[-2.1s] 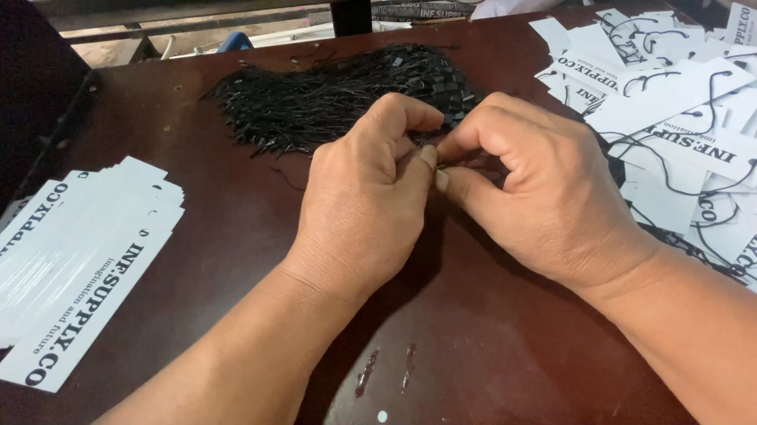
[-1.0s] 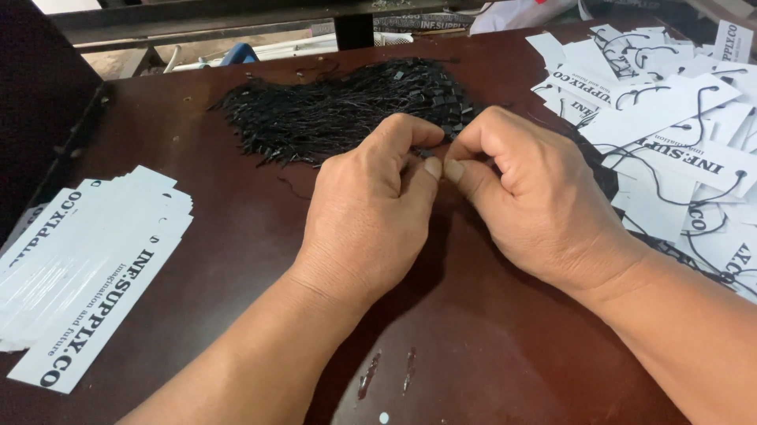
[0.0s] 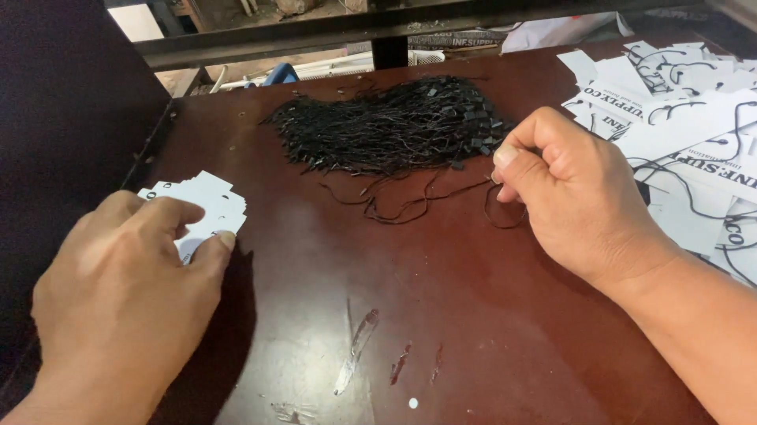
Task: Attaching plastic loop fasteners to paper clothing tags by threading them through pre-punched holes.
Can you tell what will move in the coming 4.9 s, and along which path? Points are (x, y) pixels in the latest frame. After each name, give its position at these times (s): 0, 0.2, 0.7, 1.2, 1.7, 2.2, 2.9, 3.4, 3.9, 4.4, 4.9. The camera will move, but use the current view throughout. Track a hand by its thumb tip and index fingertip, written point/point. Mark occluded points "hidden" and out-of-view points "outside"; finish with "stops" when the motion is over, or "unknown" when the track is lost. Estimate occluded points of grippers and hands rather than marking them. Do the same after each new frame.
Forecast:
white printed paper tag: (203, 246) (203, 246) (168, 266) (150, 235) (256, 227) (443, 220) (476, 216) (475, 221) (475, 227) stops
left hand: (220, 238)/(195, 229) (210, 258)/(171, 249) (190, 235)/(161, 261) (166, 190)/(161, 229) (246, 223)/(270, 192) (423, 211)/(459, 185) (476, 171)/(501, 160) (482, 177)/(497, 157) (490, 181)/(504, 166) (491, 176)/(502, 164) (491, 176)/(499, 162)
right hand: (511, 157)/(513, 177) (510, 161)/(509, 179) (507, 162)/(508, 180) (509, 160)/(509, 179) (504, 159)/(507, 177) (494, 165)/(502, 173) (481, 170)/(499, 183) (490, 167)/(502, 178) (500, 164)/(504, 177) (494, 165)/(502, 176) (500, 168)/(503, 174)

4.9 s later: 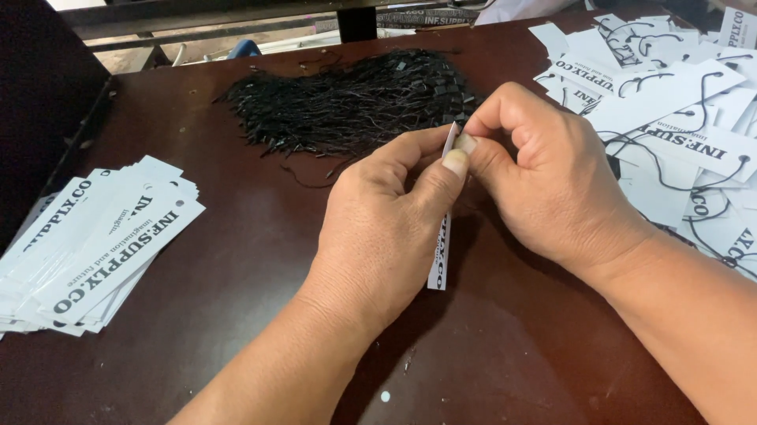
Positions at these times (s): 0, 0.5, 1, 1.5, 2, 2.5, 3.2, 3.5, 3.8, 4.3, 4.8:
white printed paper tag: (444, 208) (445, 204) (444, 205) (442, 206) (442, 208) (451, 231) (469, 241) (471, 235) (476, 179) (492, 167) (513, 125)
black string loop fastener: hidden (467, 174) (471, 177) hidden hidden hidden hidden (441, 169) (441, 137) (461, 131) (504, 112)
left hand: (461, 151)/(470, 137) (460, 152)/(468, 128) (460, 152)/(470, 130) (460, 152)/(472, 135) (463, 150)/(471, 156) (437, 157)/(434, 186) (431, 162)/(428, 188) (420, 158)/(422, 184) (407, 152)/(408, 181) (411, 160)/(425, 173) (486, 206)/(478, 212)
right hand: (472, 144)/(475, 151) (471, 140)/(474, 155) (475, 135)/(476, 152) (468, 143)/(472, 161) (466, 146)/(473, 156) (443, 156)/(465, 172) (474, 155)/(457, 194) (457, 186)/(453, 192) (475, 134)/(485, 144) (503, 127)/(487, 122) (522, 125)/(518, 108)

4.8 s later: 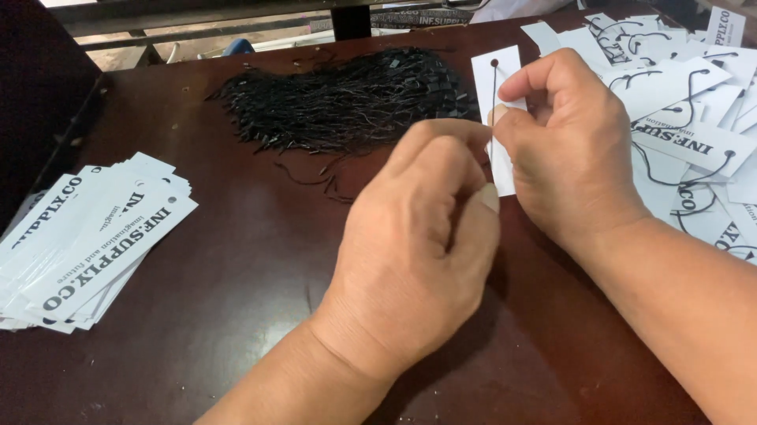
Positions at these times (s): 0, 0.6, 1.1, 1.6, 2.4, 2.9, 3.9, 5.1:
white printed paper tag: (503, 120) (517, 116) (503, 117) (470, 121) (674, 56) (655, 71) (620, 100) (620, 100)
black string loop fastener: (493, 106) (498, 90) (475, 92) (458, 78) (651, 45) (635, 58) (606, 82) (606, 82)
left hand: (475, 198)/(468, 204) (416, 161)/(407, 189) (402, 188)/(400, 199) (403, 204)/(406, 216) (400, 200)/(406, 204) (418, 215)/(420, 230) (453, 232)/(434, 256) (433, 146)/(423, 117)
right hand: (512, 121)/(509, 104) (520, 107)/(537, 76) (507, 124)/(504, 94) (482, 161)/(475, 91) (698, 92)/(733, 4) (572, 160)/(544, 120) (436, 158)/(428, 119) (464, 164)/(458, 148)

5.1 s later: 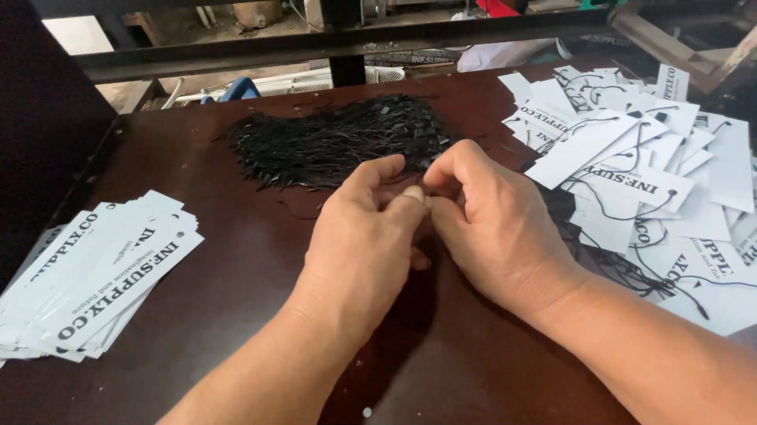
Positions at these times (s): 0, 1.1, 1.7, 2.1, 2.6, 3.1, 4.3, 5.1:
black string loop fastener: (426, 207) (421, 215) (422, 220) (421, 228) (443, 215) (408, 195) (422, 236) (437, 212)
left hand: (413, 191)/(407, 163) (374, 173)/(383, 158) (406, 202)/(430, 186) (400, 193)/(415, 179) (420, 220)/(457, 188) (372, 181)/(380, 164) (430, 200)/(403, 249) (428, 214)/(416, 223)
right hand: (443, 204)/(438, 190) (512, 228)/(481, 207) (432, 213)/(418, 198) (439, 210)/(424, 223) (448, 213)/(431, 174) (449, 202)/(448, 228) (426, 232)/(431, 223) (439, 216)/(442, 225)

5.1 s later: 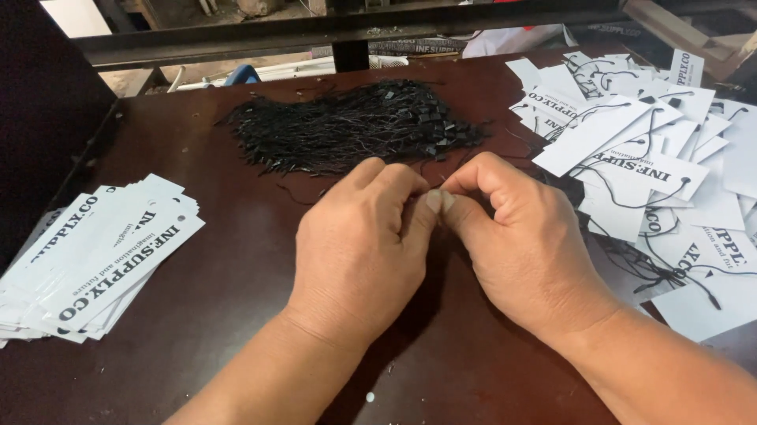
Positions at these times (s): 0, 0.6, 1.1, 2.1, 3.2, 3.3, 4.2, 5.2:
white printed paper tag: (130, 272) (130, 272) (123, 273) (178, 200) (431, 226) (428, 228) (430, 246) (472, 270)
left hand: (432, 196)/(419, 206) (171, 252)/(129, 240) (140, 228)/(111, 253) (169, 162)/(185, 163) (418, 217)/(443, 187) (415, 225)/(445, 188) (435, 210)/(456, 198) (417, 206)/(417, 224)
right hand: (443, 199)/(446, 210) (448, 201)/(453, 222) (449, 198)/(454, 220) (446, 198)/(454, 220) (444, 196)/(446, 214) (450, 194)/(450, 213) (455, 191)/(457, 210) (446, 212)/(433, 233)

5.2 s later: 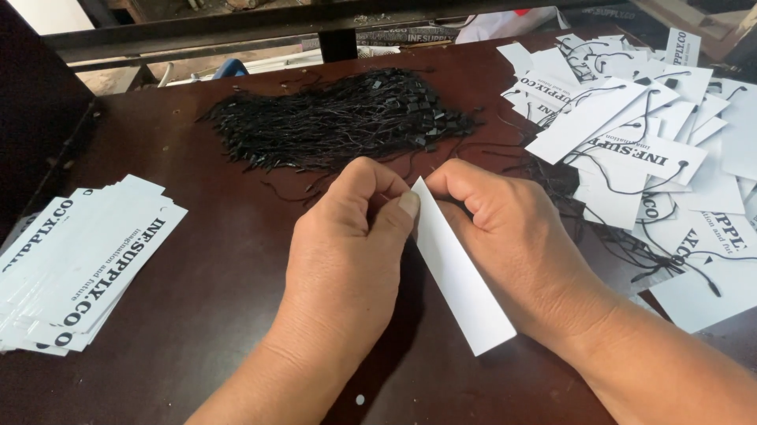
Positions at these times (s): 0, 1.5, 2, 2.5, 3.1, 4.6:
white printed paper tag: (461, 268) (447, 215) (442, 196) (473, 152) (629, 66) (618, 121)
black string loop fastener: hidden (366, 168) (384, 160) (406, 132) (687, 30) (634, 96)
left hand: (405, 201)/(406, 220) (276, 153)/(258, 178) (336, 204)/(324, 230) (309, 195)/(305, 217) (342, 182)/(351, 191) (314, 187)/(334, 196)
right hand: (435, 206)/(423, 229) (458, 185)/(438, 185) (465, 193)/(441, 183) (478, 190)/(458, 167) (543, 136)/(628, 78) (448, 169)/(452, 169)

